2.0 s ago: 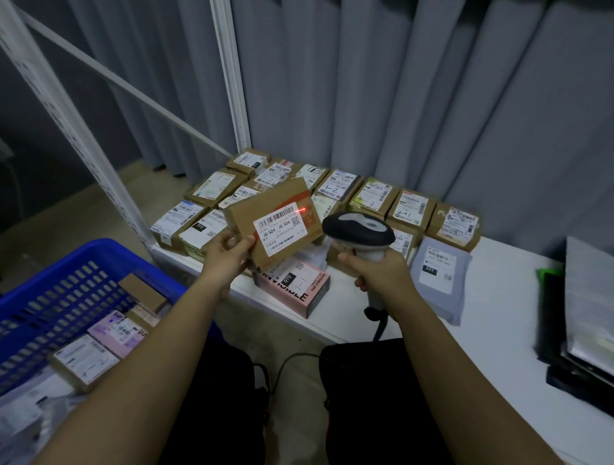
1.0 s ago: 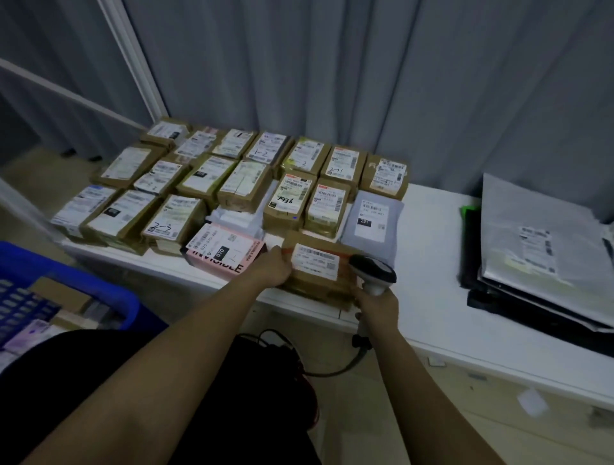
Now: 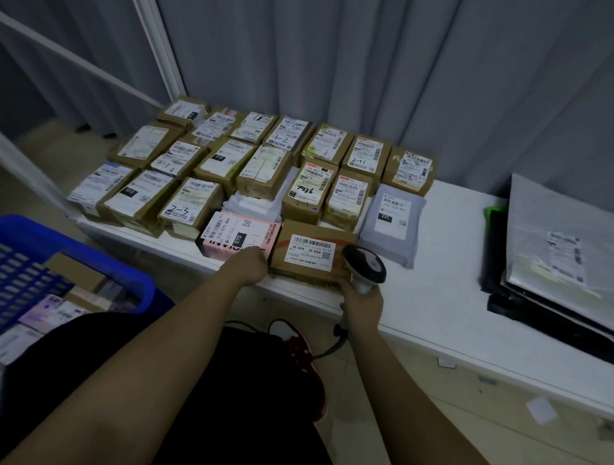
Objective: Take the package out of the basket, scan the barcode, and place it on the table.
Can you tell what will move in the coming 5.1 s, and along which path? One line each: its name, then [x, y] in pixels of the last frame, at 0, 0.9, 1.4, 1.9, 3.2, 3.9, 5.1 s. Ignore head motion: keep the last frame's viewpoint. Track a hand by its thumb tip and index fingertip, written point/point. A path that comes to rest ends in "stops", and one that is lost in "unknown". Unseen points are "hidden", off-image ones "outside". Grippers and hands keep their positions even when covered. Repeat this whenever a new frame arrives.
handheld barcode scanner: [364, 270] outside outside outside outside outside [463, 252]
small white pouch marked 3005: hidden [42, 418] [42, 418] [37, 416] outside outside [363, 246]
left hand: [260, 264]/[264, 267] outside outside outside outside outside [341, 234]/[348, 227]
right hand: [341, 280]/[350, 281] outside outside outside outside outside [433, 260]/[435, 259]

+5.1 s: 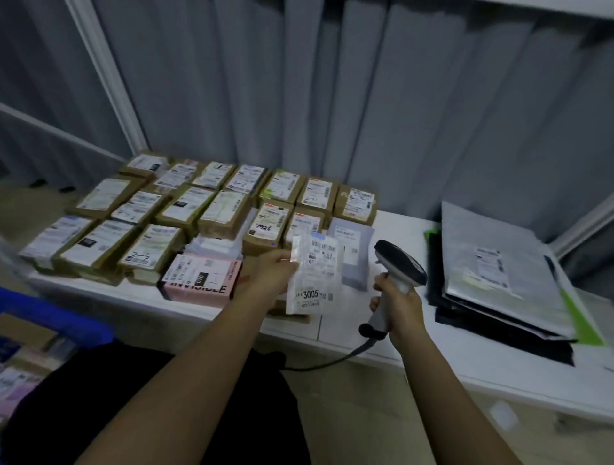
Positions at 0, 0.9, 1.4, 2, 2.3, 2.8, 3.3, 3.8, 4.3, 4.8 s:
handheld barcode scanner: [398, 271] [371, 311] [309, 261] [242, 272] [243, 272] [226, 247] outside outside outside outside
small white pouch marked 3005: [315, 273] [336, 317] [351, 315] [337, 318] [338, 314] [345, 299] stops
left hand: [296, 265]/[301, 258] [315, 302]/[320, 291] [260, 285]/[260, 266] [267, 317]/[261, 294] [263, 314]/[259, 291] [248, 296]/[238, 268] [11, 339]/[8, 286] outside outside outside
right hand: [375, 280]/[378, 279] [349, 319]/[351, 316] [288, 275]/[296, 265] [312, 341]/[319, 327] [322, 362]/[323, 324] [291, 309]/[288, 286] outside outside outside outside

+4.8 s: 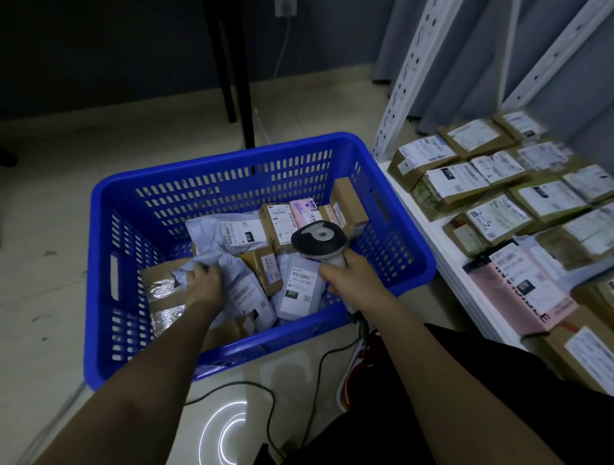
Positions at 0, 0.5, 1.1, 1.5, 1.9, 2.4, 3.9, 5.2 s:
handheld barcode scanner: [322, 246] [348, 243] [417, 243] [427, 249] [429, 244] [400, 262] outside outside
gray poly mailer marked 010: [230, 283] [246, 272] [338, 270] [351, 276] [346, 264] [314, 223] [528, 194] [490, 150]
left hand: [216, 282]/[211, 269] [228, 255]/[231, 262] [298, 204]/[302, 216] [326, 233]/[329, 236] [343, 289]/[333, 261] [318, 248]/[303, 232] [561, 201]/[534, 199] [518, 167]/[491, 163]
right hand: [321, 268]/[320, 265] [341, 265]/[342, 266] [379, 266]/[387, 257] [396, 271]/[407, 261] [397, 265]/[409, 254] [379, 279]/[385, 286] outside [588, 193]/[594, 198]

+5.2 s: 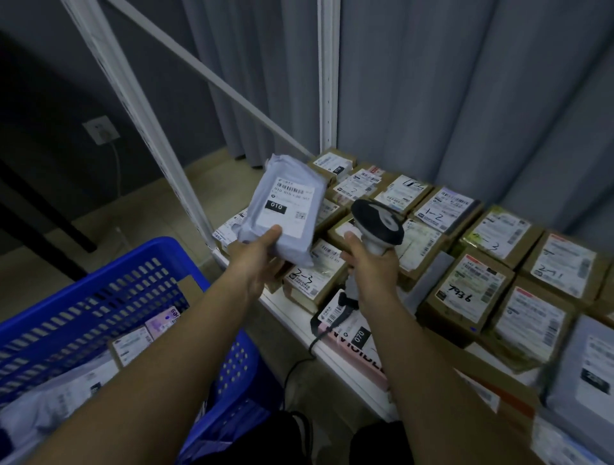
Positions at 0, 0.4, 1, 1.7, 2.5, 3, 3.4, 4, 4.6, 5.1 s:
handheld barcode scanner: [376, 230] [381, 237] [370, 231] [197, 315] [246, 278] [234, 272] [250, 255] [362, 231] [356, 235] [349, 232]
gray poly mailer marked 010: [285, 208] [295, 199] [311, 169] stops
small flat brown box: [191, 290] [191, 290] [191, 290] [191, 290] [192, 303] [171, 317] [158, 254] [288, 274] [288, 264] [273, 276]
left hand: [280, 230]/[268, 229] [281, 211]/[270, 219] [283, 189]/[279, 195] [133, 395]/[136, 391] [213, 324]/[198, 310] [173, 337]/[155, 338] [125, 290]/[123, 276] [237, 270]/[259, 282] [231, 239]/[245, 251] [252, 282]/[234, 251]
right hand: [346, 232]/[363, 229] [355, 240]/[367, 239] [343, 235]/[355, 236] [190, 333]/[197, 322] [235, 291]/[241, 293] [223, 289]/[229, 289] [232, 271]/[234, 277] [323, 252]/[343, 239] [314, 252]/[341, 242] [320, 242]/[336, 236]

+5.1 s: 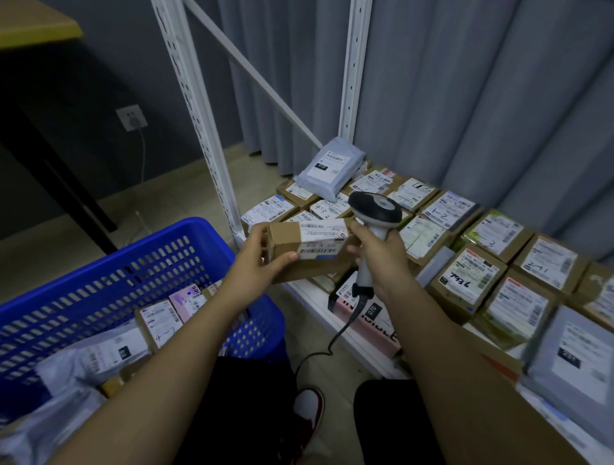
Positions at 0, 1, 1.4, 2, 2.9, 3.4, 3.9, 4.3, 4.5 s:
handheld barcode scanner: [375, 216] [355, 229] [409, 225] [414, 230] [218, 282] [183, 302] [180, 302] [203, 261] [262, 223]
small flat brown box: [310, 248] [285, 225] [314, 230] [374, 183] [369, 183] stops
gray poly mailer marked 010: [53, 422] [53, 422] [53, 422] [53, 422] [53, 422] [70, 443] [48, 426] [104, 302] [186, 260]
left hand: [296, 250]/[280, 225] [273, 245]/[255, 222] [302, 235]/[283, 232] [352, 175]/[327, 183] [157, 385]/[154, 382] [66, 439]/[28, 462] [48, 414]/[35, 425] [76, 300]/[80, 303] [156, 243]/[165, 246]
right hand: [352, 222]/[363, 220] [329, 252]/[341, 256] [377, 235]/[385, 244] [385, 239]/[392, 246] [213, 308]/[225, 302] [182, 329]/[189, 320] [178, 327]/[185, 318] [190, 285]/[202, 281] [236, 245]/[255, 242]

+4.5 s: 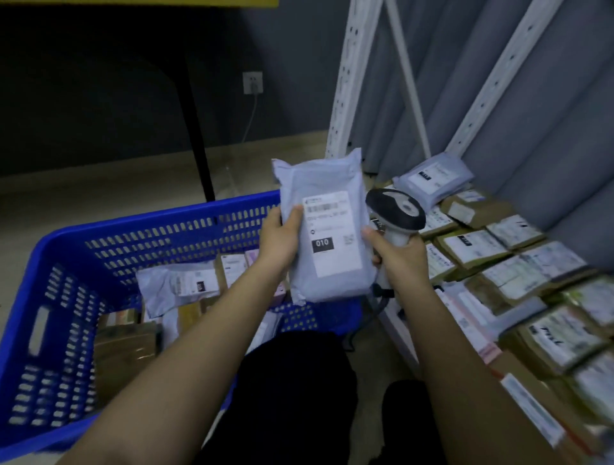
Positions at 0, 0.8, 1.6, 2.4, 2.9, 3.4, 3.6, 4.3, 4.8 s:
handheld barcode scanner: [395, 217] [471, 248] [500, 253] [524, 264] outside [593, 271] [508, 244] [312, 259] [288, 260]
gray poly mailer marked 010: [326, 228] [347, 225] [388, 226] [406, 243] [499, 235] [512, 241] stops
small brown box with yellow tape: [195, 314] [195, 314] [195, 314] [195, 314] [195, 314] [195, 314] [195, 314] [195, 314] [210, 312]
left hand: [297, 205]/[301, 210] [346, 236]/[333, 217] [391, 230]/[377, 227] [431, 270]/[435, 231] [509, 242]/[507, 230] [477, 225]/[467, 208] [417, 236]/[413, 221] [245, 324]/[236, 317] [228, 316]/[201, 297]
right hand: [367, 229]/[379, 232] [438, 267]/[453, 280] [460, 263]/[464, 261] [474, 277]/[483, 271] [573, 290]/[578, 298] [550, 271]/[551, 279] [480, 253]/[484, 256] [305, 275]/[312, 273] [285, 277]/[290, 275]

